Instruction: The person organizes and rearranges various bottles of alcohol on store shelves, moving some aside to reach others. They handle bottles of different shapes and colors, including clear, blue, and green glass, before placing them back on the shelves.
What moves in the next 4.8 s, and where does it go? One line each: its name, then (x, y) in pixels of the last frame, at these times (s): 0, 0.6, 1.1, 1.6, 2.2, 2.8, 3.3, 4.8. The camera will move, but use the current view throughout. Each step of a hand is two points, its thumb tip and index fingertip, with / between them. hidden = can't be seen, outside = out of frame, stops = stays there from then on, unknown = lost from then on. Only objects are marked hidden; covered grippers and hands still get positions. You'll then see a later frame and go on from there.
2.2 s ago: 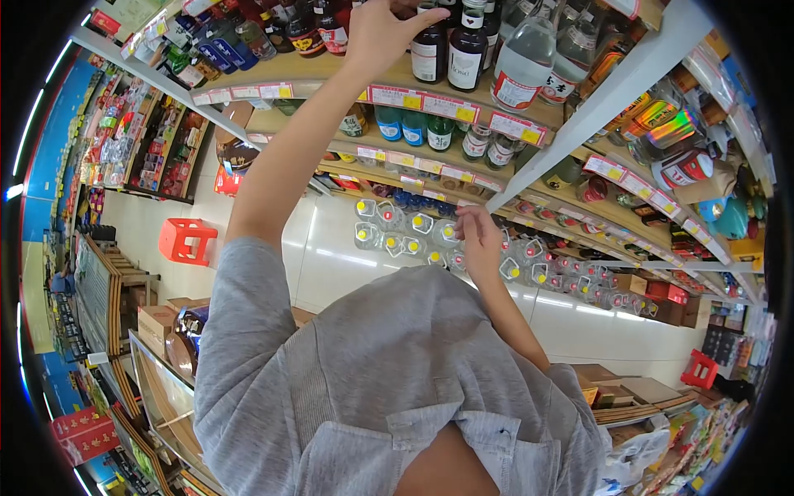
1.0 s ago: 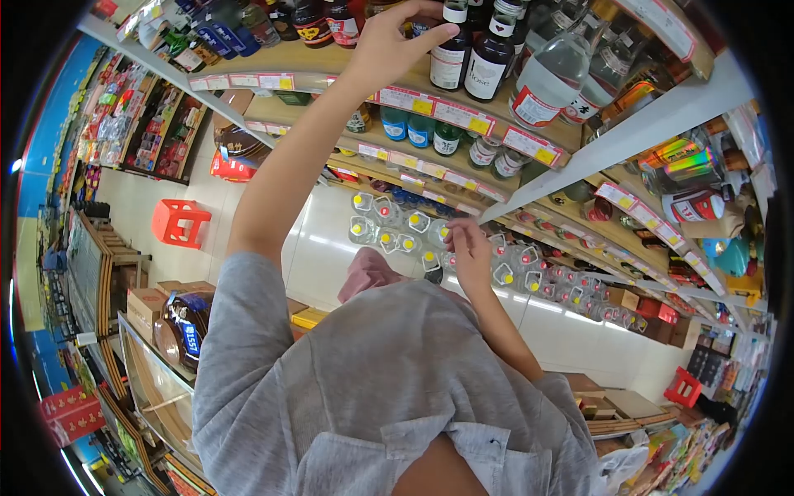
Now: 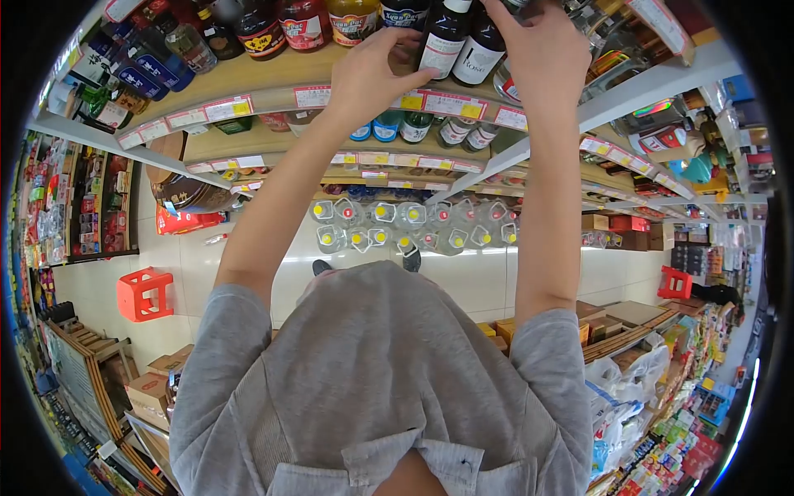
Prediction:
left hand: (434, 75)/(413, 36) (438, 78)/(416, 45) (436, 77)/(414, 47) (436, 77)/(414, 47) (433, 77)/(415, 45) (436, 77)/(416, 43) (438, 79)/(420, 43) outside
right hand: (503, 2)/(534, 12) (507, 2)/(538, 12) (507, 2)/(537, 10) (505, 4)/(533, 17) (512, 3)/outside (493, 11)/(517, 3) (502, 8)/(525, 10) (384, 221)/(372, 223)

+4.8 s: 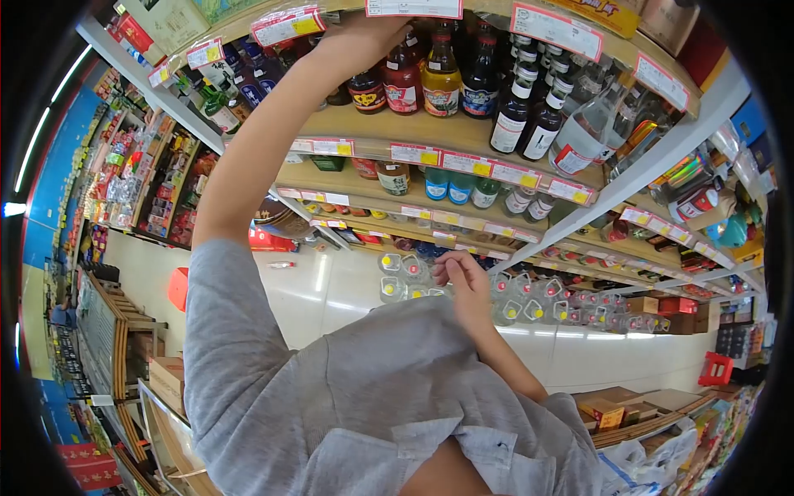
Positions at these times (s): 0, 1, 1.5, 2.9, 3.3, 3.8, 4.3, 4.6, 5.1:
left hand: (407, 35)/(418, 17) (409, 41)/(382, 20) (400, 50)/(397, 31) (401, 54)/(395, 27) (399, 53)/(396, 28) (421, 50)/(413, 22) (441, 60)/(428, 43) stops
right hand: (448, 261)/(438, 262) (439, 263)/(430, 264) (444, 220)/(443, 214) (430, 51)/(433, 32) (426, 53)/(427, 23) (465, 14)/outside (475, 42)/(483, 21) (481, 42)/(485, 25) (471, 54)/(479, 27)

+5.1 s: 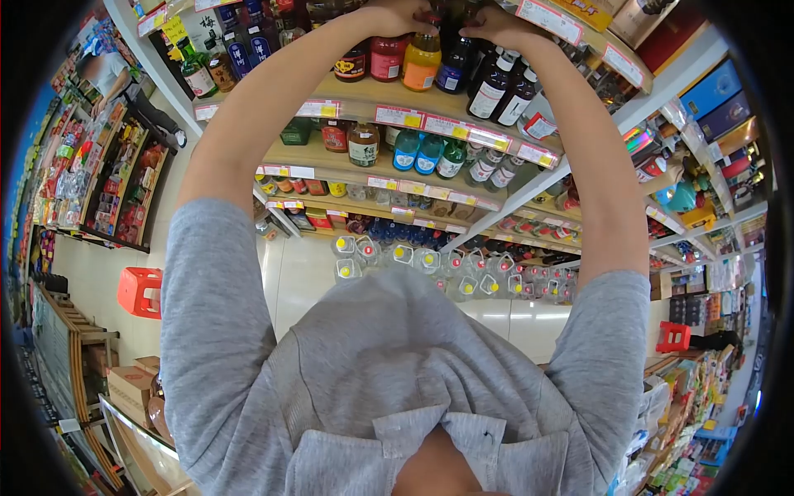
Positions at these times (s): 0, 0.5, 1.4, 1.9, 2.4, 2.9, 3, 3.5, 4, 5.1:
left hand: (433, 32)/(422, 21) (434, 29)/(427, 17) (401, 22)/(393, 3) (397, 23)/(395, 10) (393, 22)/(390, 1) (397, 21)/(394, 10) (398, 20)/(394, 9) (363, 19)/(360, 2) (353, 24)/(349, 10) (359, 20)/(353, 7)
right hand: (461, 33)/(467, 13) (467, 34)/(477, 28) (466, 21)/(482, 2) (416, 12)/outside (422, 27)/(424, 11) (425, 23)/(426, 3) (426, 24)/(428, 5) (428, 19)/(437, 0) (418, 80)/(415, 79) (420, 82)/(417, 81)

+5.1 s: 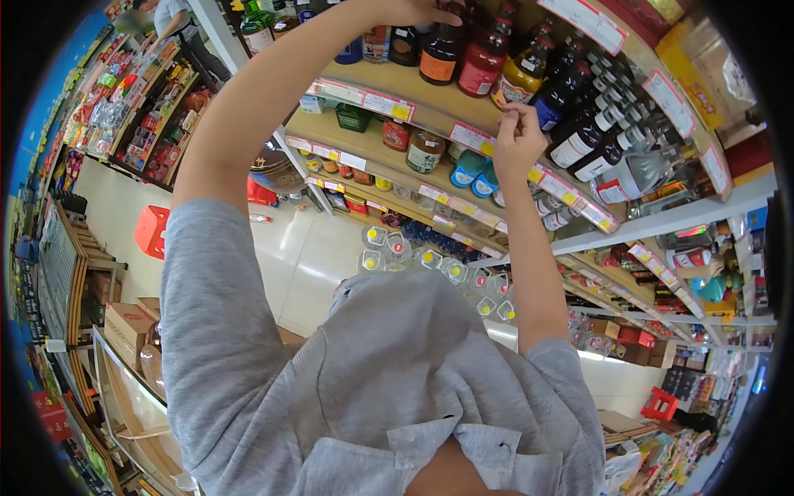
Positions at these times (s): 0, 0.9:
dark bottle with black and orange label: (440, 55) (399, 39)
left hand: (461, 22)/(455, 4) (331, 211)/(332, 195)
right hand: (511, 111)/(507, 108) (358, 163)/(358, 148)

